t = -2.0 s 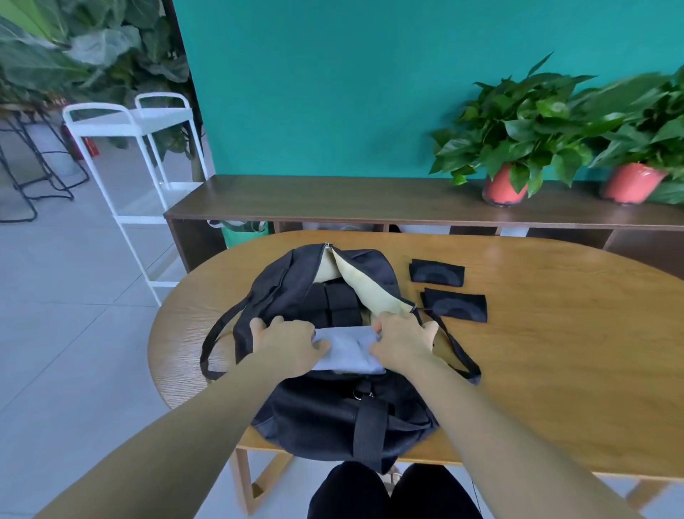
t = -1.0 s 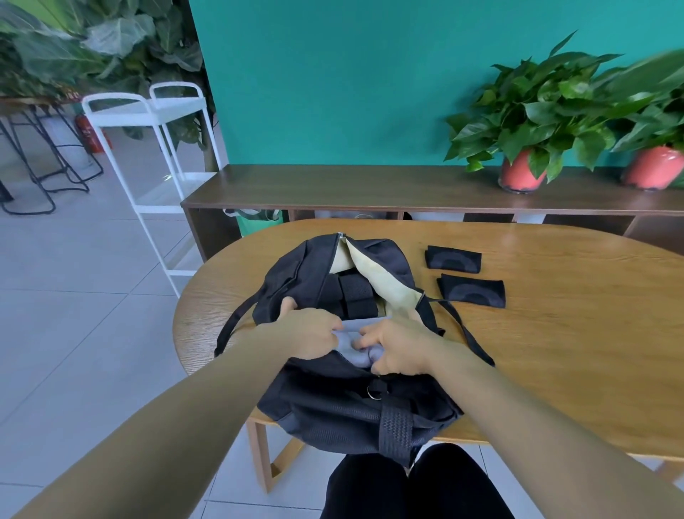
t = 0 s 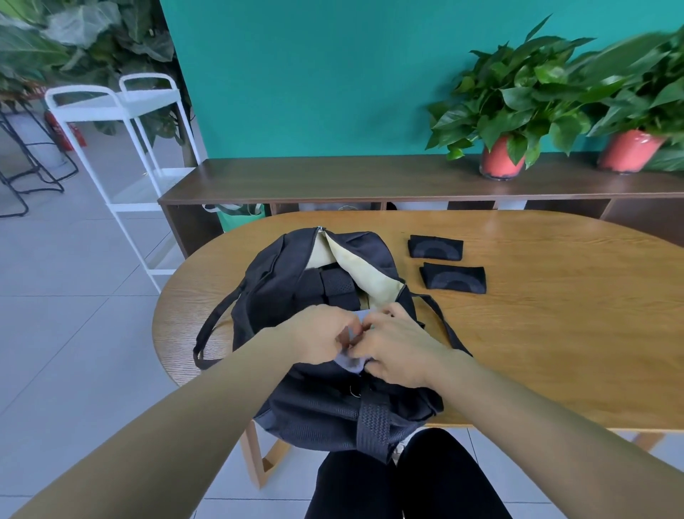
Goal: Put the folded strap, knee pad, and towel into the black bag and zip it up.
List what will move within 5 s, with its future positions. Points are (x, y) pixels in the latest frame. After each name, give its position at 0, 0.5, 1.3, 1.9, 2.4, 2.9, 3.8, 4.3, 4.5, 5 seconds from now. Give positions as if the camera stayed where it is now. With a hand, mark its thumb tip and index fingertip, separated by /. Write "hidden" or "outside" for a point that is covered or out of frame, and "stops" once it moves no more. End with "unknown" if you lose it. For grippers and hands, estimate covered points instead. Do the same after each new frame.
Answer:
folded light blue-grey towel: (354, 340) (364, 341) (347, 341) (338, 339) (338, 351) (341, 357) stops
folded black knee pad: (453, 277) (453, 277) (453, 277) (453, 277) (453, 277) (453, 277) (456, 283) (440, 267) (372, 284) (331, 328)
left hand: (346, 345)/(354, 343) (356, 354)/(381, 332) (328, 340)/(337, 351) (323, 334)/(293, 346) (307, 366)/(301, 363) (368, 280)/(373, 284) (441, 284)/(429, 275) (422, 256)/(413, 256) (347, 275)/(342, 274) (308, 312)/(295, 300)
right hand: (365, 358)/(356, 362) (411, 351)/(413, 318) (385, 337)/(367, 319) (365, 350)/(366, 365) (359, 358)/(365, 362) (410, 294)/(403, 291) (481, 289)/(483, 288) (450, 263)/(460, 257) (398, 276)/(410, 260) (367, 312)/(369, 298)

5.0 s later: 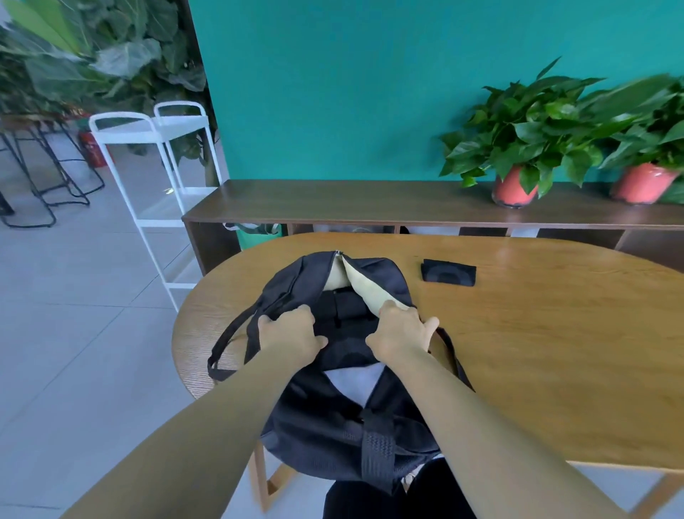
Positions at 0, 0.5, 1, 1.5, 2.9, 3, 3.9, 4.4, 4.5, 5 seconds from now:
folded black knee pad: (449, 273) (449, 273) (449, 273) (449, 273) (432, 272) (406, 288) (356, 373) (353, 377) (355, 378) (364, 375)
left hand: (324, 331)/(311, 319) (315, 333)/(337, 331) (309, 326)/(336, 319) (399, 272)/(417, 273) (417, 260)/(408, 256) (389, 278)/(383, 272) (337, 368)/(319, 354) (336, 361)/(322, 348) (351, 359)/(351, 353) (354, 374)/(374, 356)
right hand: (381, 334)/(383, 320) (369, 336)/(367, 343) (386, 335)/(376, 343) (463, 300)/(448, 301) (443, 265)/(455, 260) (423, 283)/(432, 274) (382, 369)/(389, 356) (377, 373)/(393, 363) (375, 375)/(392, 363) (413, 366)/(424, 343)

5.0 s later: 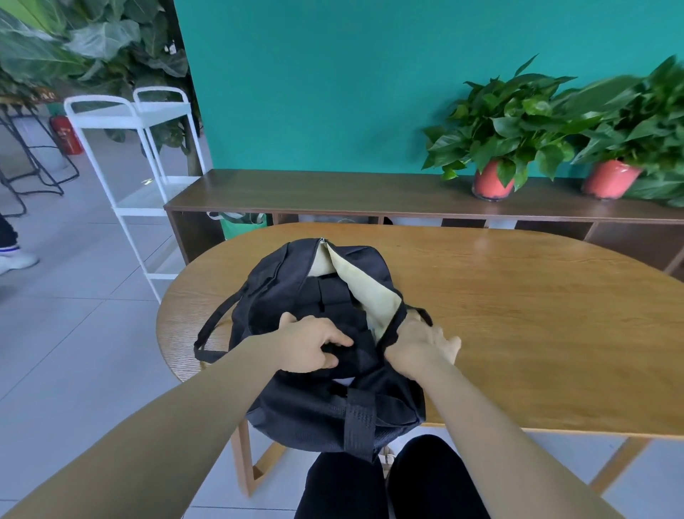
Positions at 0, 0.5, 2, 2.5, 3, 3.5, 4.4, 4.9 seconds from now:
black duffel bag: (328, 347) (332, 333) (335, 339) (337, 337) (358, 315) (371, 314) (362, 312) (360, 314)
folded black knee pad: (347, 355) (347, 341) (344, 314) (388, 285) (388, 285) (388, 285) (377, 288) (369, 294)
left hand: (338, 353)/(356, 337) (345, 341)/(367, 333) (306, 327)/(315, 316) (309, 271)/(318, 261) (327, 276)/(321, 275) (384, 287)/(387, 262) (342, 268)/(337, 275) (318, 298)/(311, 298)
right hand: (393, 345)/(404, 324) (395, 303)/(396, 284) (347, 340)/(332, 331) (378, 383)/(374, 357) (461, 306)/(445, 311) (416, 279)/(404, 272) (371, 291)/(372, 276) (332, 302)/(332, 283)

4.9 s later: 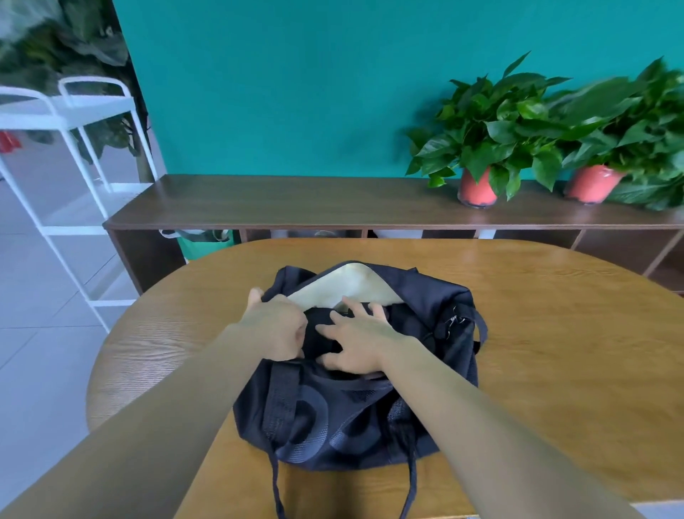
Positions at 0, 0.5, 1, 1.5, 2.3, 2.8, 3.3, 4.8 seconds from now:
black duffel bag: (355, 368) (356, 367) (360, 368) (357, 367) (361, 357) (358, 351) (360, 355) (392, 351)
left hand: (302, 347)/(293, 347) (307, 347)/(316, 321) (283, 301)/(286, 281) (264, 312)/(270, 307) (231, 295)/(242, 291) (220, 288)/(232, 282) (236, 285)/(253, 269) (423, 276)/(439, 261)
right hand: (320, 354)/(318, 325) (325, 348)/(318, 325) (438, 311)/(444, 317) (461, 328)/(452, 318) (491, 308)/(484, 294) (470, 293)/(459, 292) (480, 298)/(470, 293) (496, 285)/(487, 287)

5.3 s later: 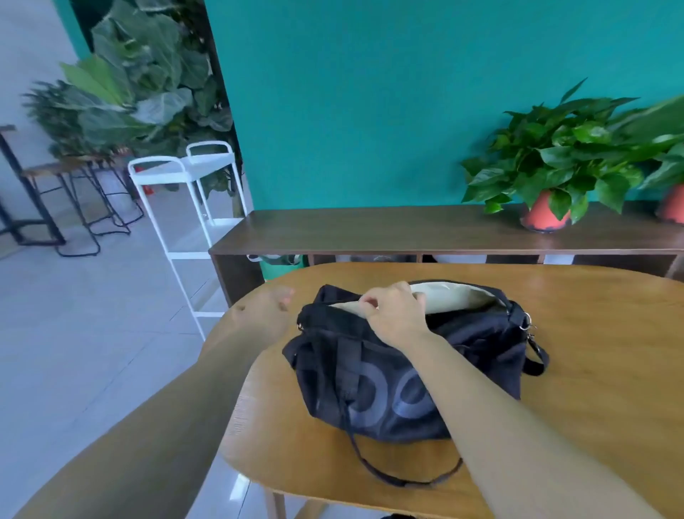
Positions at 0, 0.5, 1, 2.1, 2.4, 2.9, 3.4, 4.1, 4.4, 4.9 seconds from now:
black duffel bag: (406, 362) (401, 354) (396, 356) (402, 358) (406, 357) (390, 362) (397, 362) (395, 361) (396, 362) (393, 328)
left hand: (278, 303)/(292, 291) (304, 316)/(302, 308) (300, 304)/(303, 278) (328, 301)/(341, 277) (320, 293)/(330, 294) (301, 310)/(307, 313) (340, 309)/(345, 291) (341, 314)/(338, 310) (324, 303)/(330, 301) (324, 262)/(325, 263)
right hand: (371, 297)/(360, 304) (317, 300)/(308, 301) (300, 283)/(301, 274) (359, 279)/(353, 286) (373, 280)/(370, 284) (469, 286)/(465, 292) (507, 301)/(500, 303) (486, 322)/(476, 319) (495, 314)/(481, 308) (491, 273)/(479, 270)

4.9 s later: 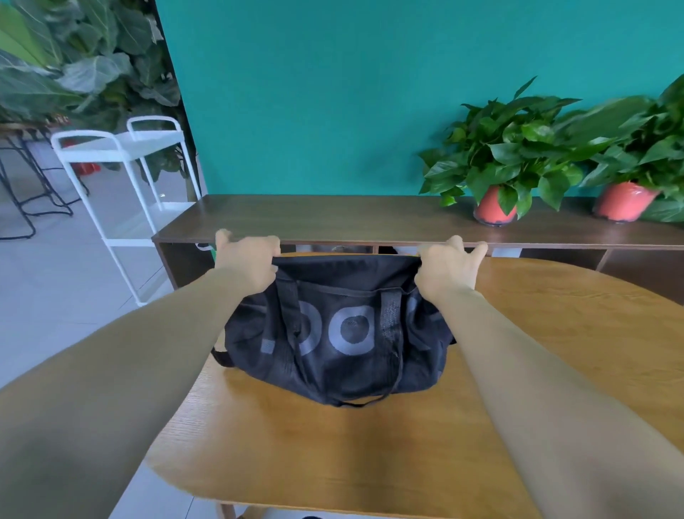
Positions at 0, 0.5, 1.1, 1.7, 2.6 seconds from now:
black duffel bag: (338, 325) (330, 250) (317, 107) (330, 122) (330, 196)
left hand: (269, 257)/(270, 258) (265, 197)/(267, 196) (249, 55)/(250, 58) (273, 87)/(278, 90) (290, 173)/(297, 168)
right hand: (435, 270)/(424, 267) (410, 202)/(401, 199) (402, 52)/(394, 54) (390, 86)/(384, 88) (379, 175)/(374, 173)

